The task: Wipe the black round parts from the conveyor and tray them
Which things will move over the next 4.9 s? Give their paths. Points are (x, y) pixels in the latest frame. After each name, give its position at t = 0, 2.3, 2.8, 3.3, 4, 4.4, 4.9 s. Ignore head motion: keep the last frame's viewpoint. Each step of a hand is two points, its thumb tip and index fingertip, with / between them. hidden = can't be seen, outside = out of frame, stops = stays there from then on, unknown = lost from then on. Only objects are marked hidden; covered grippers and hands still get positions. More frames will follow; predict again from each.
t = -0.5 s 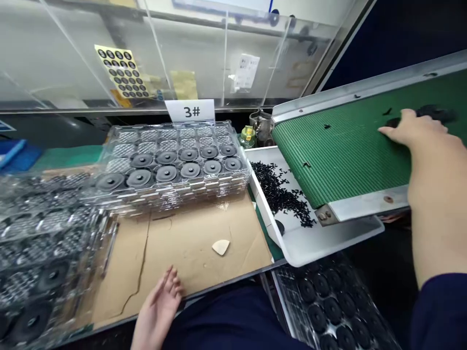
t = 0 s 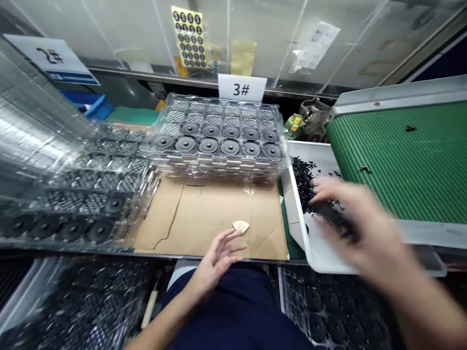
black round part: (336, 220) (186, 300) (179, 286) (186, 276) (180, 265) (194, 265) (196, 279)
cream wedge-shaped sponge: (240, 227) hidden (234, 243) (216, 243) (224, 247) (166, 282) (194, 275)
left hand: (229, 258)/(232, 232) (184, 296)/(199, 265) (158, 293)/(194, 257) (170, 284)/(196, 253) (164, 274)/(186, 243) (180, 282)/(196, 245) (187, 294)/(199, 252)
right hand: (293, 231)/(284, 204) (192, 281)/(174, 277) (233, 247)/(231, 235) (218, 246)/(210, 234) (229, 240)/(227, 235) (193, 283)/(181, 268) (206, 282)/(194, 272)

